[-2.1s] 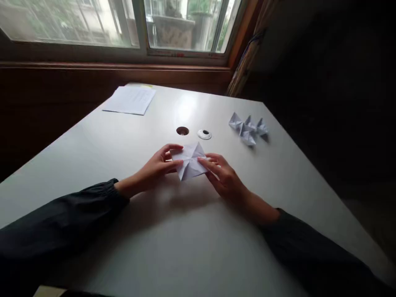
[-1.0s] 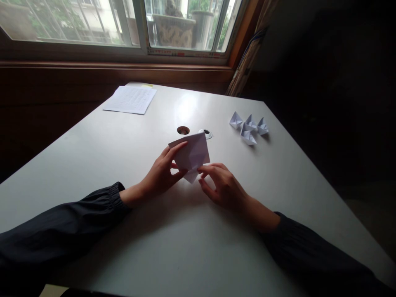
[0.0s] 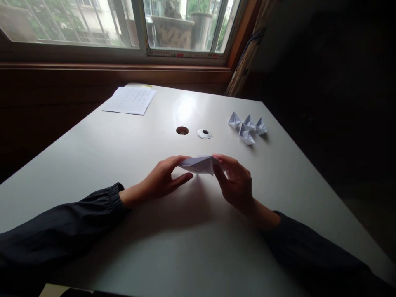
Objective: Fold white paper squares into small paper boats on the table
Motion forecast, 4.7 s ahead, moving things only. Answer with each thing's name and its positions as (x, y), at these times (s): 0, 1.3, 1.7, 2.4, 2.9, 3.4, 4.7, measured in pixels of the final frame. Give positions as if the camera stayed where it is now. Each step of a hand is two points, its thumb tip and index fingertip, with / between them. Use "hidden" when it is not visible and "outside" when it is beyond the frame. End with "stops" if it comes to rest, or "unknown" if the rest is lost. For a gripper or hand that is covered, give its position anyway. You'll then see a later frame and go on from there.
white folded paper boat: (199, 164) (190, 189) (189, 188) (189, 181) (193, 174) (192, 175) (191, 170)
left hand: (191, 177)/(195, 161) (191, 174)/(185, 174) (188, 166)/(187, 170) (186, 167)/(186, 159) (182, 172)/(186, 159) (179, 168)/(181, 166) (183, 187)/(193, 184)
right hand: (216, 168)/(214, 158) (204, 179)/(195, 169) (196, 183)/(190, 171) (206, 173)/(199, 168) (208, 170)/(204, 166) (214, 174)/(207, 173) (211, 188)/(199, 176)

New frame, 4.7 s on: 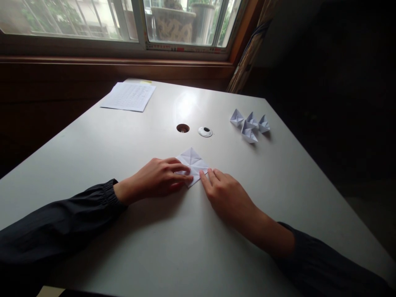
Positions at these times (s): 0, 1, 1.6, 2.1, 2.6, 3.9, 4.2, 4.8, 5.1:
white folded paper boat: (192, 166) (196, 166) (197, 177) (195, 174) (196, 178) (195, 177) (196, 169) (190, 175) (194, 177)
left hand: (184, 183)/(194, 181) (185, 171)/(190, 165) (186, 167)/(188, 159) (178, 169)/(182, 168) (176, 176)/(185, 179) (192, 195)/(199, 170) (191, 189)/(193, 169) (193, 178)/(193, 159) (196, 187)/(197, 162)
right hand: (213, 185)/(200, 173) (213, 169)/(213, 175) (214, 169)/(211, 174) (215, 172)/(210, 173) (216, 177)/(212, 178) (195, 189)/(200, 177) (199, 182)/(206, 180) (199, 175)/(197, 166) (201, 165)/(204, 173)

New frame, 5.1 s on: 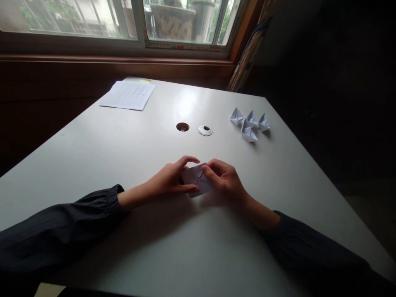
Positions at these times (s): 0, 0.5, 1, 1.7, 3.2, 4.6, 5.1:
white folded paper boat: (196, 179) (196, 180) (194, 167) (193, 175) (197, 172) (194, 179) (194, 180)
left hand: (198, 190)/(199, 164) (198, 192)/(200, 164) (197, 184)/(194, 154) (184, 170)/(183, 170) (185, 177)/(195, 170) (179, 178)/(190, 179) (187, 182)/(190, 180)
right hand: (203, 168)/(206, 176) (198, 175)/(203, 181) (205, 168)/(203, 170) (207, 176)/(202, 172) (208, 178)/(201, 175) (207, 181)/(199, 181) (199, 187)/(200, 184)

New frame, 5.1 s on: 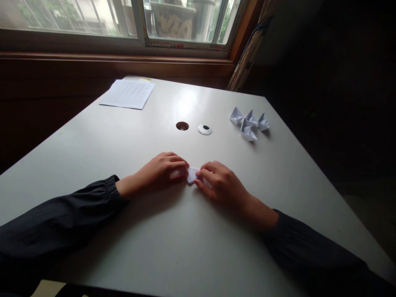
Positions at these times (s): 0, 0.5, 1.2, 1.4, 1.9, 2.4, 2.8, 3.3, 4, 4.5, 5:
white folded paper boat: (192, 175) (189, 175) (194, 166) (192, 166) (193, 172) (193, 169) (191, 171) (191, 165) (193, 170) (192, 169) (194, 166)
left hand: (186, 176)/(188, 174) (190, 185)/(188, 168) (192, 178)/(185, 170) (191, 174)/(188, 157) (195, 176)/(190, 168) (197, 176)/(191, 165) (197, 176)/(193, 161) (196, 165)/(196, 159) (196, 166)/(195, 163) (194, 164)/(193, 161) (177, 162)/(185, 160)
right hand: (197, 181)/(198, 179) (195, 183)/(193, 170) (199, 178)/(203, 174) (195, 174)/(203, 164) (196, 166)/(199, 169) (196, 165)/(200, 168) (197, 167)/(196, 165) (201, 168)/(196, 163) (200, 166)/(197, 156) (201, 166)/(202, 163) (204, 166)/(208, 167)

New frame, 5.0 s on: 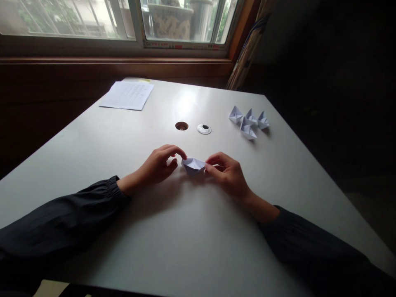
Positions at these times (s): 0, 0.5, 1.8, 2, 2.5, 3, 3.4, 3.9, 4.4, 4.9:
white folded paper boat: (194, 165) (191, 170) (194, 165) (194, 165) (194, 164) (197, 162) (198, 166) (199, 162) (271, 130) (266, 134)
left hand: (177, 161)/(185, 159) (189, 174)/(189, 169) (192, 176)/(183, 165) (193, 170)/(188, 156) (192, 166)/(188, 158) (185, 165)/(186, 152) (184, 168)/(186, 150) (182, 162)/(185, 146) (181, 162)/(184, 150) (180, 164)/(185, 156)
right hand: (204, 165)/(207, 165) (202, 168)/(202, 167) (200, 171)/(209, 165) (201, 169)/(204, 158) (202, 167)/(199, 163) (210, 170)/(205, 156) (217, 171)/(211, 167) (218, 168)/(215, 167) (280, 136)/(278, 136) (276, 138)/(282, 127)

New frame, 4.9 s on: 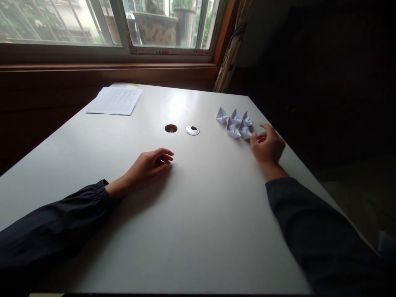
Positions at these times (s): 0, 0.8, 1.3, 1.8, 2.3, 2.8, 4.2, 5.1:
white folded paper boat: (233, 131) (233, 131) (233, 131) (233, 131) (236, 133) (180, 162) (185, 160) (185, 164)
left hand: (169, 165)/(173, 157) (176, 185)/(180, 154) (176, 187)/(178, 153) (173, 170)/(176, 157) (170, 165)/(174, 166) (173, 158)/(174, 145) (184, 168)/(183, 153) (177, 161)/(181, 160)
right hand: (256, 135)/(260, 126) (185, 186)/(189, 157) unknown

